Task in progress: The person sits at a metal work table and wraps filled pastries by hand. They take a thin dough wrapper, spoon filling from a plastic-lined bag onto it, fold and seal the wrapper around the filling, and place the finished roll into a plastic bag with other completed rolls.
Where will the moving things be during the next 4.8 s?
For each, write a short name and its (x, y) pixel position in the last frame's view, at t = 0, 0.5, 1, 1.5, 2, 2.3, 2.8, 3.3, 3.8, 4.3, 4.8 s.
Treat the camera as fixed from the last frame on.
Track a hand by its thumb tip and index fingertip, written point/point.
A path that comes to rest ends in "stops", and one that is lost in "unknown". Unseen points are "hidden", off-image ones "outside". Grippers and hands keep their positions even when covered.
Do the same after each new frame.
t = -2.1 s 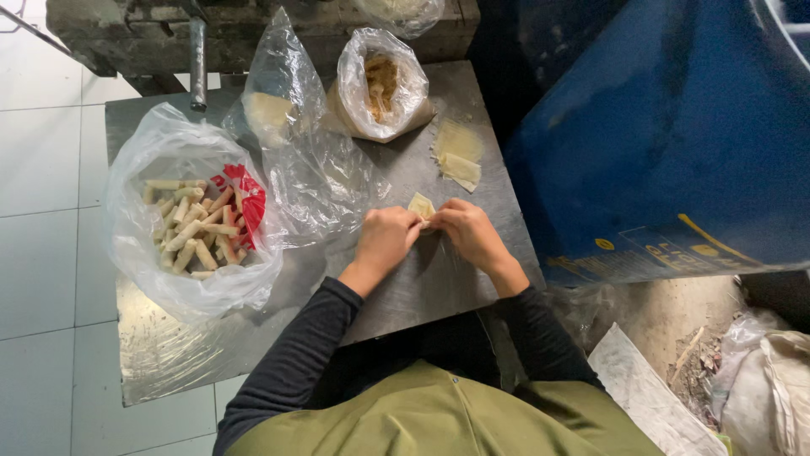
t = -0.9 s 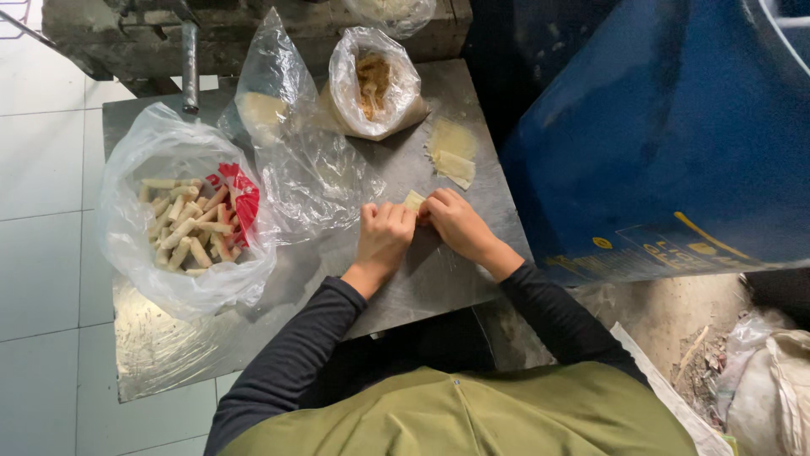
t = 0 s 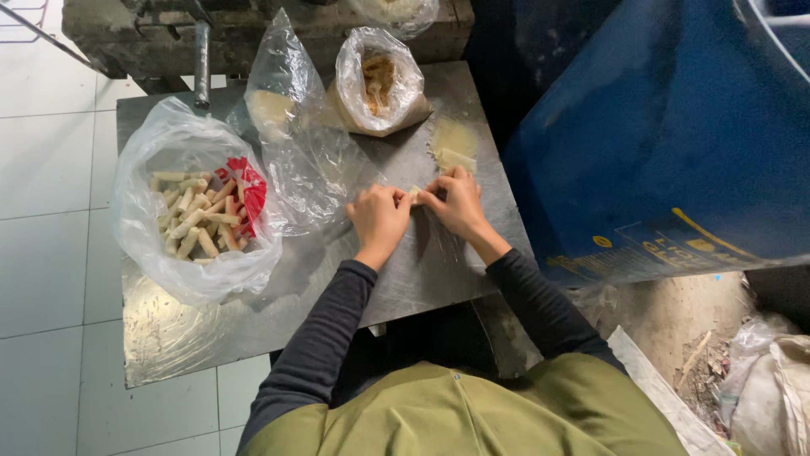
pale dough wrapper: (414, 196) (404, 177) (387, 209) (395, 216) (138, 304) (195, 348) stops
pale dough wrapper: (456, 160) (456, 160) (451, 178) (446, 195) (450, 207) (443, 237) (453, 249) (464, 264) (456, 263) (451, 267) (447, 271)
small clear plastic spoon: (376, 98) (376, 98) (376, 98) (376, 98) (376, 98) (376, 98) (376, 98) (391, 113) (407, 128) (409, 120) (421, 126)
left hand: (412, 196)/(404, 201) (411, 187)/(402, 185) (388, 190)/(373, 181) (401, 214)/(394, 207) (148, 298)/(137, 298) (409, 295)/(365, 239) (442, 252)/(432, 253) (448, 272)/(437, 255) (435, 266)/(430, 249) (437, 272)/(423, 266) (431, 281)/(419, 278)
right hand: (416, 195)/(426, 191) (416, 185)/(415, 180) (394, 190)/(400, 182) (446, 207)/(450, 190) (465, 203)/(466, 203) (462, 218)/(458, 220) (469, 242)/(477, 232) (430, 192)/(419, 169) (418, 180)/(412, 174) (414, 134)/(414, 133) (435, 131)/(427, 133)

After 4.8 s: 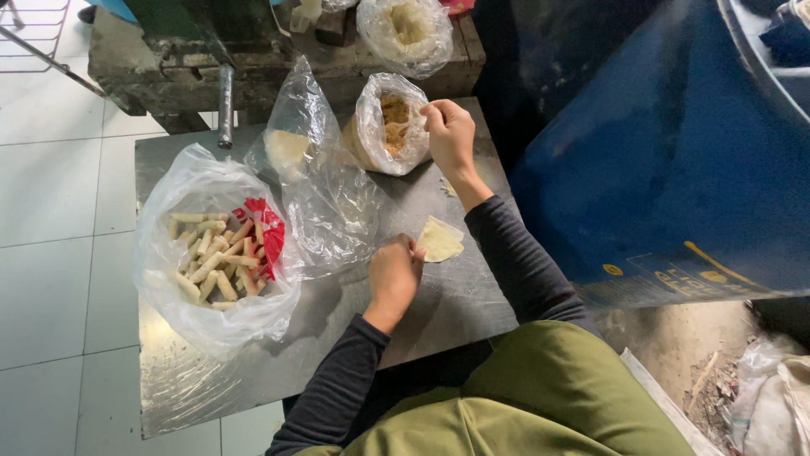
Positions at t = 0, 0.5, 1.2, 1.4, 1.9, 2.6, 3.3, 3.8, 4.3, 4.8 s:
pale dough wrapper: (439, 241) (436, 241) (402, 260) (384, 254) (356, 253) (358, 217) (389, 255) (397, 278) (404, 287) (402, 258)
small clear plastic spoon: (413, 119) (444, 139) (424, 255) (402, 260) (395, 235) (353, 146) stops
left hand: (424, 250)/(412, 248) (416, 250)/(410, 249) (381, 272)/(371, 270) (364, 265)/(353, 263) (336, 259)/(330, 255) (348, 223)/(344, 217) (387, 264)/(381, 259) (396, 298)/(395, 286) (401, 314)/(404, 307) (403, 274)/(403, 272)
right hand: (424, 97)/(416, 100) (483, 124)/(472, 126) (449, 254)/(439, 252) (434, 263)/(420, 260) (416, 240)/(408, 237) (371, 202)/(376, 187) (404, 258)/(409, 251) (412, 292)/(411, 278) (419, 302)/(413, 297) (425, 282)/(414, 275)

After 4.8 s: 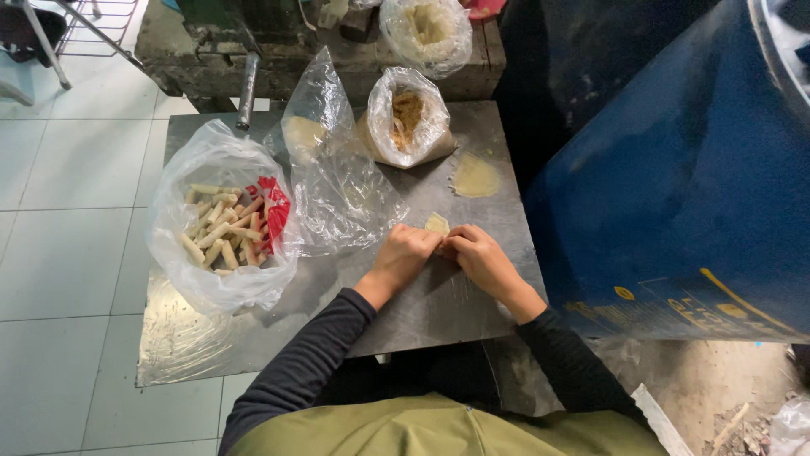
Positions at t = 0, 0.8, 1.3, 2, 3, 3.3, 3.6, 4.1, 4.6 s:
pale dough wrapper: (437, 228) (421, 204) (429, 203) (430, 218) (428, 214) (434, 206) (414, 176) (357, 207) (293, 241)
pale dough wrapper: hidden hidden hidden hidden hidden (466, 156) (472, 154) (484, 157) (466, 209)
left hand: (436, 243)/(436, 242) (421, 205)/(419, 199) (425, 210)/(425, 209) (428, 223)/(421, 222) (421, 192)/(411, 179) (445, 203)/(431, 191) (414, 184)/(405, 178) (291, 179)/(257, 167) (448, 218)/(432, 212)
right hand: (457, 253)/(447, 246) (433, 209)/(432, 207) (436, 214)/(436, 209) (438, 223)/(439, 220) (428, 191)/(438, 182) (474, 148)/(480, 144) (460, 176)/(466, 165) (501, 139)/(500, 139) (497, 138)/(496, 132)

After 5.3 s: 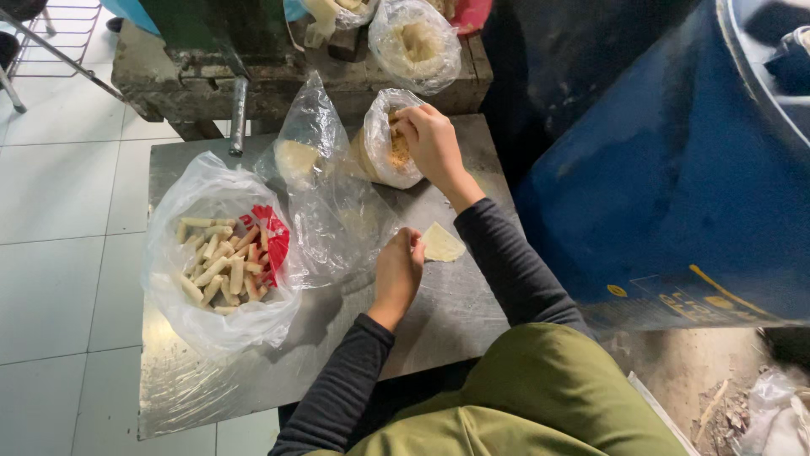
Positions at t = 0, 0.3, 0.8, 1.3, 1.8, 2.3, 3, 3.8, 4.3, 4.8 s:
pale dough wrapper: (440, 244) (448, 250) (453, 261) (454, 270) (448, 273) (448, 274) (438, 270) (432, 268) (416, 264) (408, 258)
small clear plastic spoon: (397, 128) (409, 139) (468, 169) (474, 273) (468, 285) (446, 166) (373, 154) stops
left hand: (422, 241)/(416, 235) (425, 249)/(423, 241) (430, 260)/(427, 254) (435, 272)/(430, 263) (432, 274)/(426, 266) (435, 278)/(431, 270) (435, 284)/(429, 278) (433, 275)/(430, 273) (413, 275)/(415, 274) (412, 263)/(410, 260)
right hand: (398, 119)/(397, 112) (410, 122)/(411, 119) (507, 156)/(497, 157) (496, 281)/(494, 275) (490, 308)/(486, 302) (475, 190)/(474, 181) (457, 274)/(462, 268) (440, 278)/(438, 275) (428, 278)/(422, 272) (415, 262)/(415, 259)

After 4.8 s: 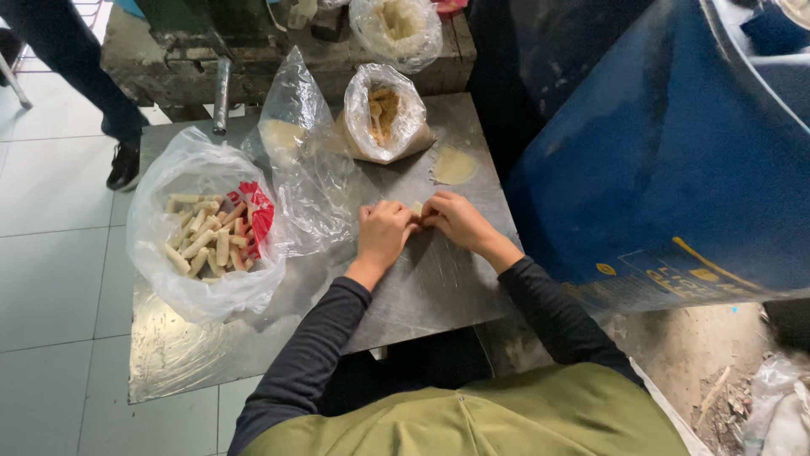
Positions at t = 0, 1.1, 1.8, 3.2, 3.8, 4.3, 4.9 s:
pale dough wrapper: (416, 212) (408, 189) (238, 160) hidden hidden hidden hidden
pale dough wrapper: hidden hidden hidden (408, 180) (429, 163) (428, 175) (428, 175)
pale dough wrapper: hidden hidden hidden hidden (407, 215) (406, 231) (412, 233)
small clear plastic spoon: (377, 122) (377, 122) (377, 122) (377, 122) (377, 122) (377, 122) (382, 106)
left hand: (421, 217)/(419, 213) (401, 171)/(393, 164) (232, 168)/(229, 170) (408, 196)/(411, 190) (396, 216)/(389, 199) (390, 235)/(384, 213) (390, 237)/(384, 221)
right hand: (424, 217)/(424, 213) (403, 171)/(411, 168) (452, 141)/(458, 136) (412, 224)/(415, 203) (438, 187)/(440, 175) (415, 247)/(416, 236) (378, 121)/(376, 108)

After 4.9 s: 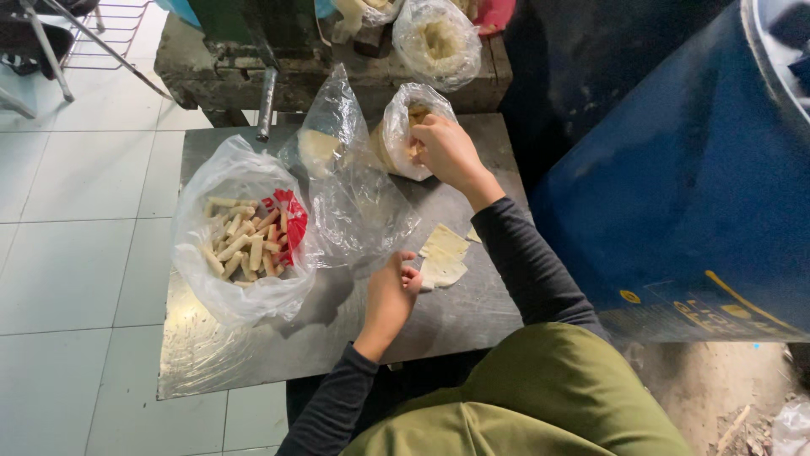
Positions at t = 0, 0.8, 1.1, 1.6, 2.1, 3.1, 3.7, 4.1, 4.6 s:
pale dough wrapper: (440, 271) (435, 271) (433, 273) (431, 272) (430, 270) (425, 276) (421, 274) stops
small clear plastic spoon: (414, 134) (418, 128) (420, 125) (425, 125) (430, 121) (448, 268) (470, 263) (406, 125) (406, 125)
left hand: (418, 275)/(413, 257) (416, 276)/(411, 260) (414, 278)/(409, 263) (412, 275)/(407, 261) (410, 271)/(404, 257) (404, 276)/(397, 261) (391, 275)/(394, 257) (410, 274)/(405, 259) (413, 280)/(408, 277)
right hand: (414, 157)/(412, 143) (413, 114)/(409, 107) (423, 114)/(422, 110) (429, 106)/(431, 104) (450, 89)/(444, 94) (473, 262)/(466, 260) (501, 271)/(497, 267) (439, 154)/(455, 127) (439, 276)/(443, 274)

